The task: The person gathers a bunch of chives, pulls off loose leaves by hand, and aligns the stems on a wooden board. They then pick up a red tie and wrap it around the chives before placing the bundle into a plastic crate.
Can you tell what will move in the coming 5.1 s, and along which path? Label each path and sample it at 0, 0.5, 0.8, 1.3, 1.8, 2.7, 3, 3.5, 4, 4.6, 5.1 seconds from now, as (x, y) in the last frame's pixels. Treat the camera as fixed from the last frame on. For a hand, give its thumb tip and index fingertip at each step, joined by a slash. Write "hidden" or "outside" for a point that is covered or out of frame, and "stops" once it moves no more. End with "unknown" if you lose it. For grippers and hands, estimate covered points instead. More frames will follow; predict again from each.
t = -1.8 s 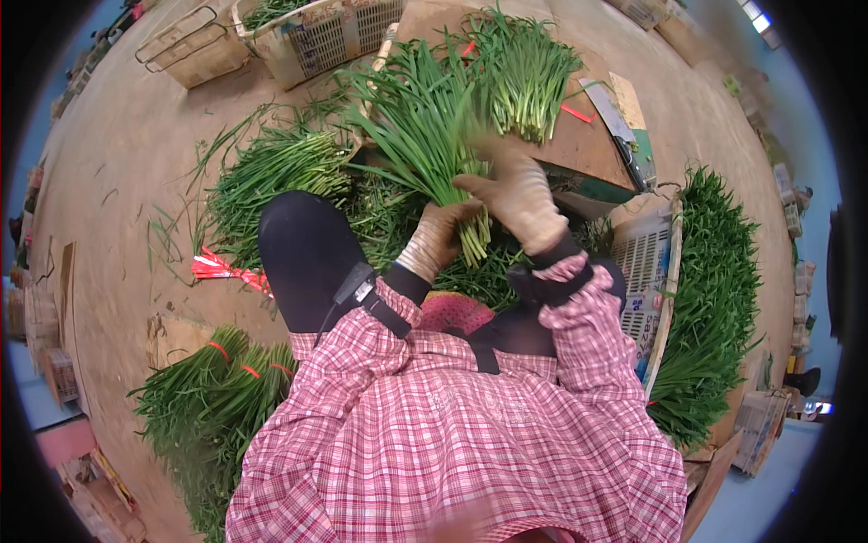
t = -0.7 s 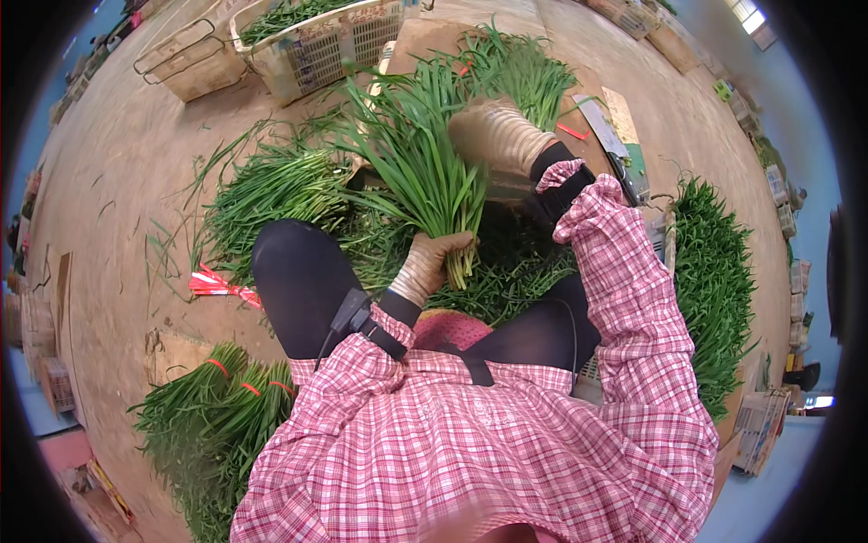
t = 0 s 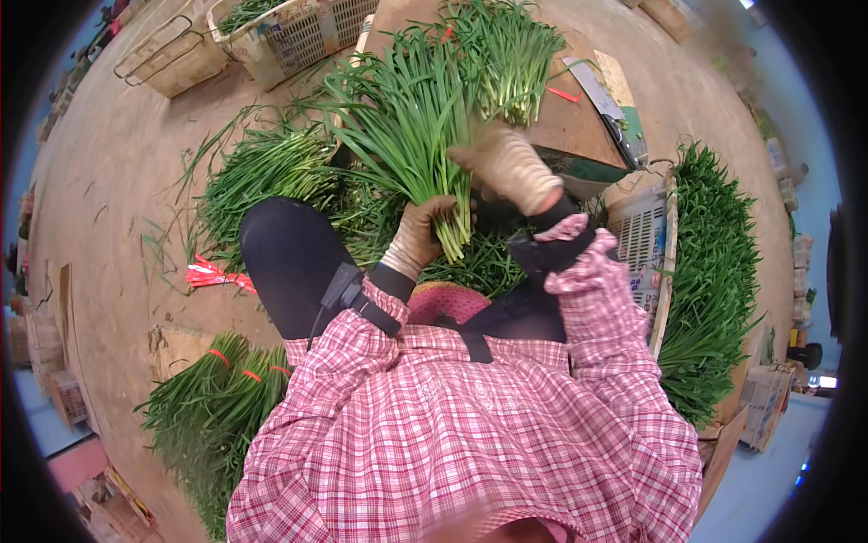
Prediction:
bunch of green chives: (420, 143) (414, 137) (413, 139) (418, 137) (416, 133) (381, 29) (348, 94) (360, 121) (362, 128) (361, 122) (416, 108)
left hand: (446, 194)/(464, 192) (454, 184)/(464, 175) (425, 164)/(461, 166) (461, 187)/(468, 175) (454, 202)/(460, 183) (453, 91)/(438, 73) (394, 99)/(397, 91) (412, 131)/(420, 120) (409, 143)/(426, 131) (430, 154)/(440, 141) (417, 159)/(399, 139)
right hand: (458, 158)/(469, 164) (461, 238)/(460, 224) (471, 192)/(473, 197) (461, 230)/(481, 229) (465, 175)/(467, 162) (423, 41)/(421, 14) (449, 171)/(452, 178) (454, 158)/(458, 154) (465, 159)/(468, 155) (437, 230)/(464, 144) (444, 182)/(427, 178)

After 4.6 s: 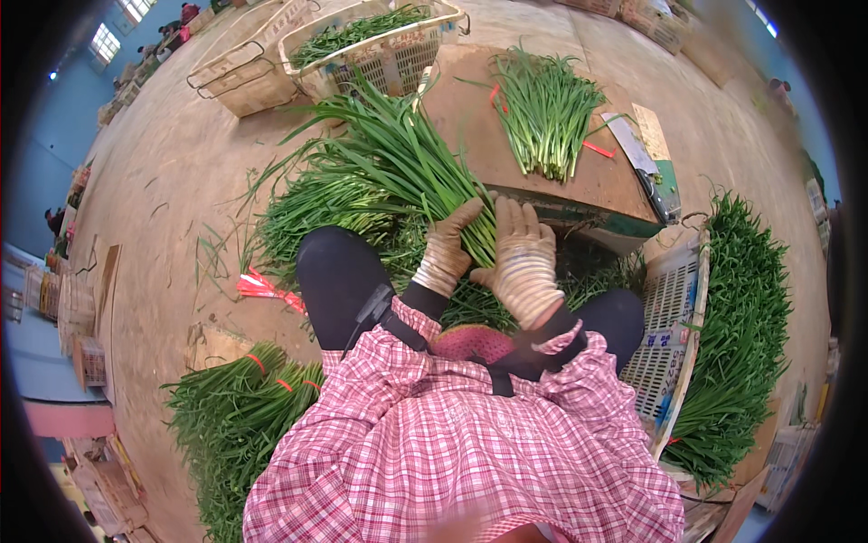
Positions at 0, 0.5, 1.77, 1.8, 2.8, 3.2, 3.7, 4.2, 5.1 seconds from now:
bunch of green chives: (418, 166) (467, 157) (485, 167) (486, 166) (507, 171) (527, 176) (536, 186) (524, 201) (519, 189)
left hand: (477, 200)/(486, 189) (464, 204)/(450, 185) (510, 247)/(510, 242) (509, 247)/(510, 244) (511, 242)/(516, 232) (522, 247)/(524, 236) (519, 264)/(520, 253) (517, 264)/(515, 259) (498, 260)/(507, 242)
right hand: (478, 270)/(508, 193) (487, 226)/(473, 222) (502, 199)/(500, 183) (502, 199)/(498, 184) (529, 148)/(524, 120) (532, 178)/(527, 153) (609, 137)/(611, 124) (618, 199)/(607, 181) (653, 160)/(656, 137)

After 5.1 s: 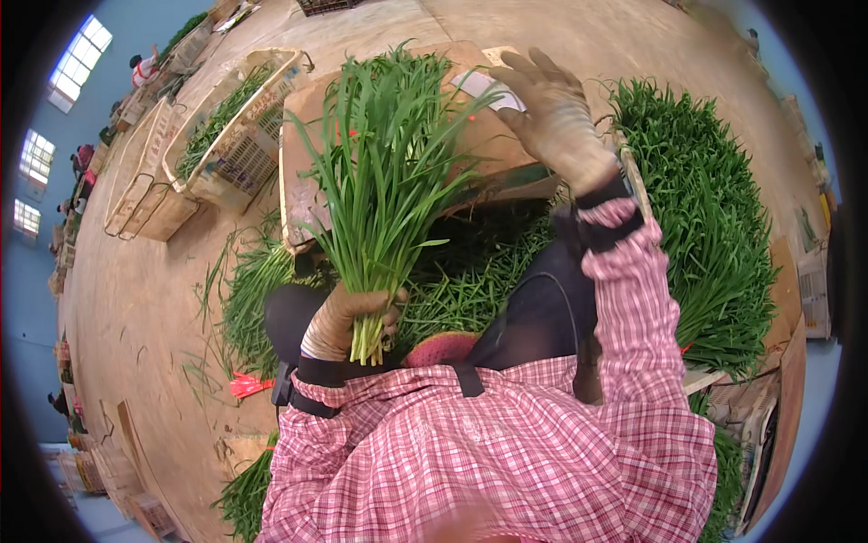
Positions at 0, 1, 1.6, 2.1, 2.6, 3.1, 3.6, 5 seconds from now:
bunch of green chives: (376, 214) (295, 233) (319, 241) (341, 243) (297, 242) (282, 238) (315, 247) (261, 225)
left hand: (384, 292)/(394, 266) (311, 308)/(324, 281) (323, 336)/(342, 303) (345, 304)/(367, 283) (323, 317)/(323, 288) (314, 312)/(319, 286) (351, 299)/(353, 279) (278, 201)/(284, 192)
right hand: (492, 105)/(487, 79) (453, 160)/(452, 150) (425, 120)/(427, 108) (396, 213)/(379, 192) (462, 165)/(467, 157) (346, 174)/(330, 161) (346, 233)/(337, 209) (347, 187)/(337, 167)

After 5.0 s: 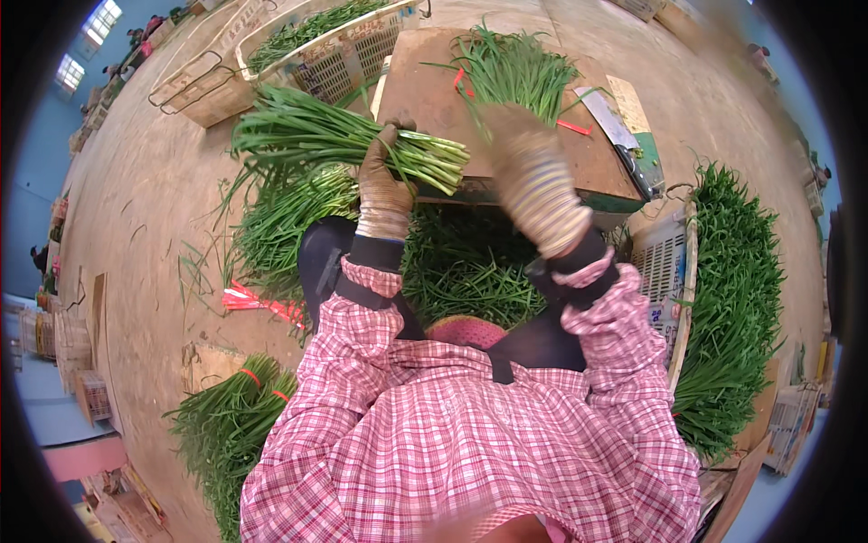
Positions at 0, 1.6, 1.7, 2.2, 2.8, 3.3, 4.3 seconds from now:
bunch of green chives: (346, 141) (525, 84) (519, 80) (527, 102) (510, 98) stops
left hand: (383, 125)/(391, 118) (511, 86)/(496, 61) (543, 100)/(540, 73) (538, 122)/(545, 99) unknown
right hand: (478, 144)/(473, 120) (507, 125)/(500, 129) (508, 128)/(497, 128) (562, 141)/(555, 143) (566, 69)/(558, 58) (551, 62)/(541, 53) (484, 85)/(472, 70)

